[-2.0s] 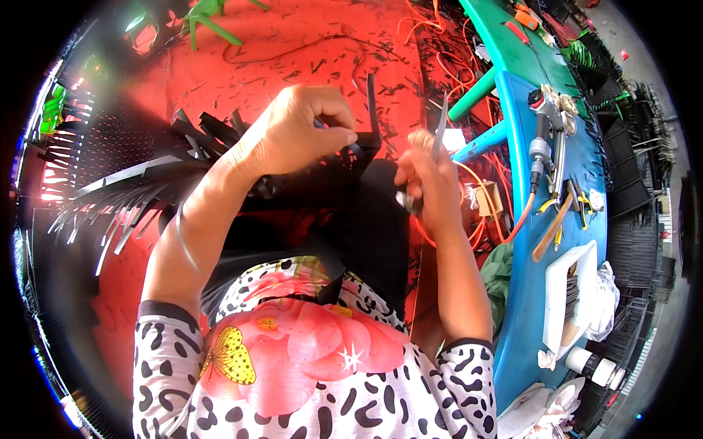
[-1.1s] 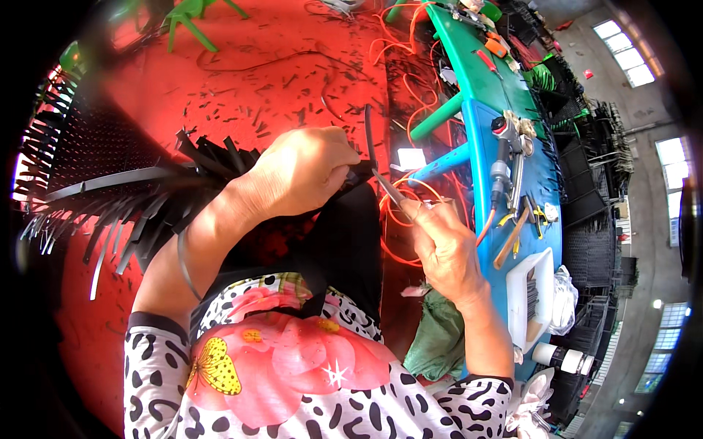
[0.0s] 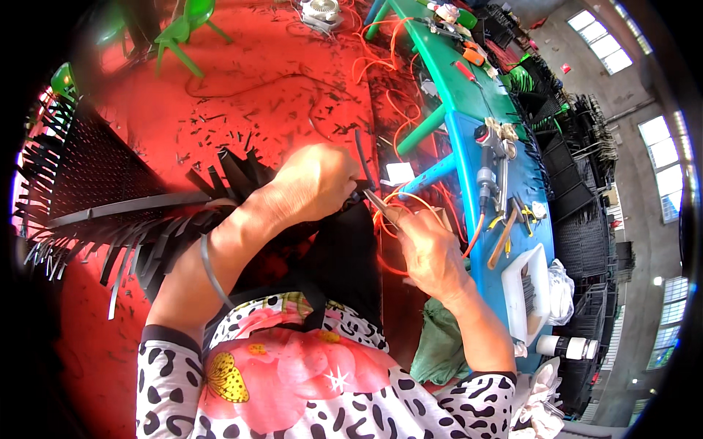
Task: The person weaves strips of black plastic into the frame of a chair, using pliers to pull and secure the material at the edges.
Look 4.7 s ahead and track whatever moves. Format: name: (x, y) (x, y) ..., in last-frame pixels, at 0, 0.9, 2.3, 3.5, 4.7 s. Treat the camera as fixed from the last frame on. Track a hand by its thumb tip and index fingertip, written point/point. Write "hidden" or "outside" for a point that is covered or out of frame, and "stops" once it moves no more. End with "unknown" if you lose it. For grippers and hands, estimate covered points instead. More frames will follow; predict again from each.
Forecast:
curved metal weaving tool: (391, 215) (383, 220) (374, 233) (369, 244) (376, 231)
black woven chair frame: (170, 198) (189, 201) (191, 198) (218, 190) (274, 221)
short black plastic strip: (362, 157) (358, 142) (356, 150) (362, 155) hidden
left hand: (345, 181)/(345, 175) (340, 177)/(359, 151) (336, 183)/(350, 173) (338, 177)/(348, 168) (349, 171)/(358, 164)
right hand: (405, 232)/(394, 207) (399, 235)/(385, 212) (374, 248)/(377, 219) (359, 246)/(360, 223) (366, 239)/(374, 211)

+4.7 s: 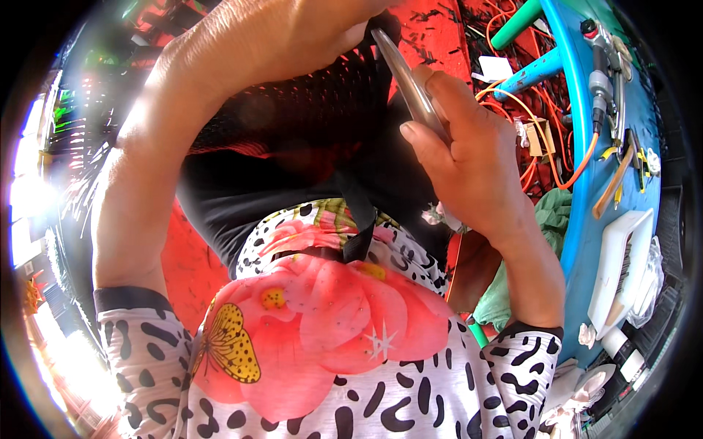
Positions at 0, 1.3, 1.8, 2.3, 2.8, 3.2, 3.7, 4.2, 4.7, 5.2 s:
curved metal weaving tool: (426, 115) (447, 109) (443, 123) (420, 123) (402, 123) (423, 111) (440, 148) (440, 120) stops
black woven chair frame: (236, 110) (236, 107) (239, 123) (235, 102) (169, 119) (168, 125) (153, 127) (156, 131) (159, 130) (162, 129)
short black plastic strip: hidden hidden hidden hidden hidden (363, 12) (383, 19) (408, 30) (391, 31) (409, 54)
left hand: (357, 20)/(367, 5) (347, 16)/(365, 11) (338, 26)/(349, 20) (351, 18)/(367, 15) (340, 24)/(361, 13) (334, 42)/(348, 27) (323, 15)/outside (337, 34)/(353, 8) (345, 46)/(358, 27) (351, 45)/(356, 27)
right hand: (409, 127)/(420, 82) (442, 124)/(423, 72) (429, 139)/(424, 86) (396, 133)/(407, 90) (373, 116)/(385, 80) (388, 97)/(395, 67) (372, 45)/(344, 8) (405, 31)/(395, 16) (399, 40)/(406, 16) (441, 56)/(423, 35)

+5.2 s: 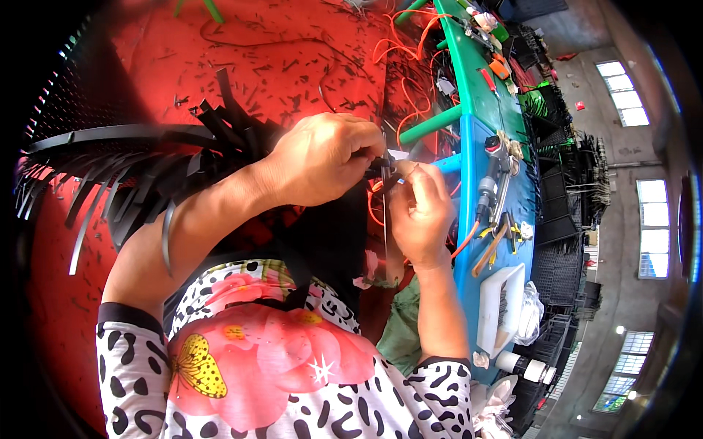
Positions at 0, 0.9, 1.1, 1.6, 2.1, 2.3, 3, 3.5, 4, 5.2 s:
curved metal weaving tool: (387, 225) (387, 225) (387, 225) (387, 225) (387, 225) (382, 214) (378, 227) (435, 177) (422, 142) (416, 123)
black woven chair frame: (165, 148) (172, 150) (175, 149) (177, 147) (181, 143) (183, 143) (189, 148) (191, 145) (204, 141) (234, 128)
short black plastic strip: (390, 176) (390, 162) (390, 161) (383, 159) (383, 134) (380, 134) (375, 175) (384, 135) (406, 131) (402, 126)
left hand: (358, 158)/(369, 148) (357, 171)/(366, 156) (357, 172)/(368, 156) (354, 168)/(361, 153) (361, 149)/(365, 137) (377, 146)/(372, 124) (378, 162)/(371, 157) (387, 114)/(381, 117) (394, 115)/(398, 110) (333, 161)/(354, 138)
right hand: (403, 178)/(400, 165) (384, 199)/(391, 193) (385, 198)/(395, 193) (384, 184)/(393, 181) (394, 198)/(397, 173) (383, 208)/(371, 189) (379, 239)/(371, 215) (422, 174)/(419, 161) (394, 127)/(403, 142) (387, 113)/(394, 124)

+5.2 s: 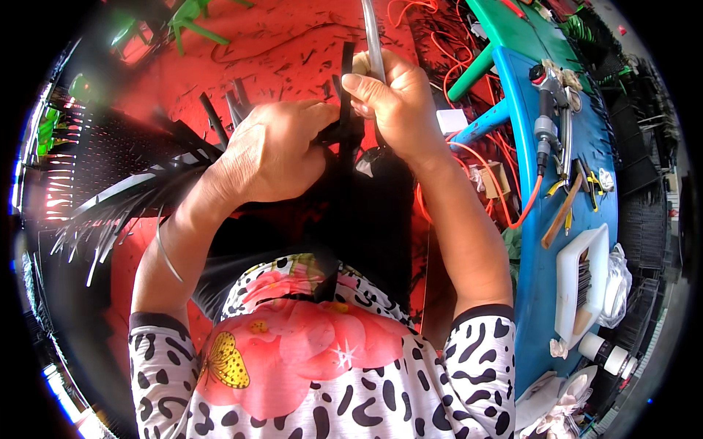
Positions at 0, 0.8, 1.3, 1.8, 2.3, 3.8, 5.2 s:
curved metal weaving tool: (377, 71) (405, 122) (372, 183) (371, 188) (381, 186) (540, 287) (540, 287)
yellow-handled cutting pliers: (568, 192) (568, 192) (568, 192) (568, 192) (568, 192) (581, 186) (428, 133)
black woven chair frame: (187, 159) (176, 170) (170, 178) (171, 180) (179, 174) (179, 164) (157, 192)
left hand: (312, 147)/(328, 114) (311, 141)/(328, 117) (312, 138)/(329, 114) (317, 142)/(330, 118) (323, 139)/(334, 114) (306, 132)/(318, 110) (309, 117)/(321, 94)
right hand: (344, 74)/(359, 83) (379, 126)/(376, 127) (385, 201)/(374, 163) (386, 202)/(374, 167) (392, 203)/(384, 170) (594, 206)/(601, 196) (416, 168)/(450, 102)

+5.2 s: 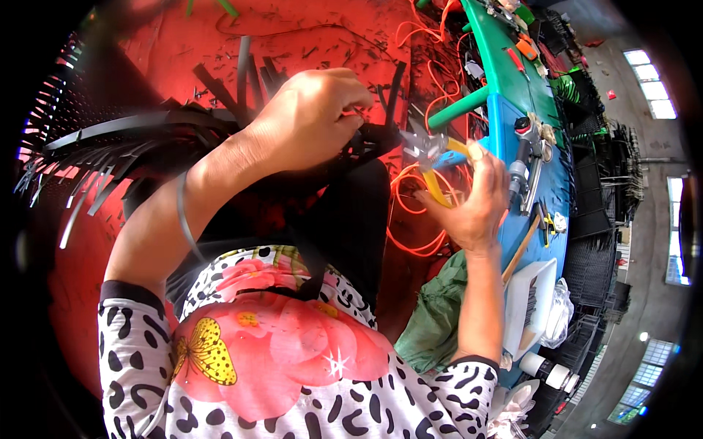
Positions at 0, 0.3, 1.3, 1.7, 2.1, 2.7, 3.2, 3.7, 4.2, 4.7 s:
yellow-handled cutting pliers: (437, 156) (427, 162) (428, 148) (424, 143) (425, 141) (424, 142) (420, 139) (523, 172) (547, 224) (533, 228)
black woven chair frame: (181, 137) (187, 136) (187, 147) (181, 147) (175, 153) (174, 153) (174, 153) (177, 146) (194, 135) (203, 125)
left hand: (348, 113)/(367, 96) (341, 121)/(352, 113) (349, 121)/(353, 117) (348, 116)/(354, 115) (348, 113)/(354, 112) (351, 112)/(356, 111) (351, 110)/(357, 109) (357, 116)/(359, 112) (364, 134)/(354, 116) (353, 138)/(356, 120)
right hand: (421, 183)/(470, 137) (433, 178)/(468, 150) (463, 152)/(469, 126) (461, 143)/(465, 121) (455, 141)/(462, 124) (454, 138)/(460, 120) (454, 136)/(459, 116) (498, 191)/(529, 179) (533, 232)/(561, 235) (483, 148)/(486, 136)

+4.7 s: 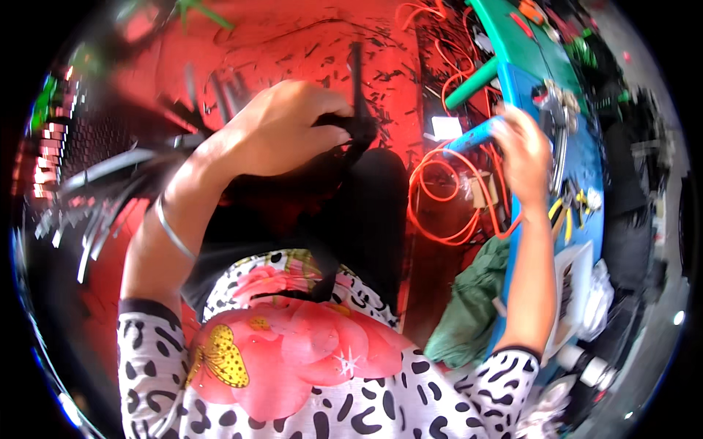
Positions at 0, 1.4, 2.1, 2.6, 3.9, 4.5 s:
black woven chair frame: (181, 148) (185, 162) (271, 129) (276, 125) (155, 221) (165, 213)
short black plastic strip: (357, 77) (362, 80) hidden hidden (327, 167) (344, 161)
left hand: (334, 132)/(337, 112) (351, 144)/(337, 120) (380, 73)/(355, 60) (385, 75)/(361, 58) (335, 218)/(317, 206) (329, 226)/(309, 222)
right hand: (495, 122)/(498, 108) (367, 56)/(368, 74) (360, 113)/(388, 88) (368, 108)/(390, 85) (384, 157)/(363, 203) (323, 169)/(362, 221)

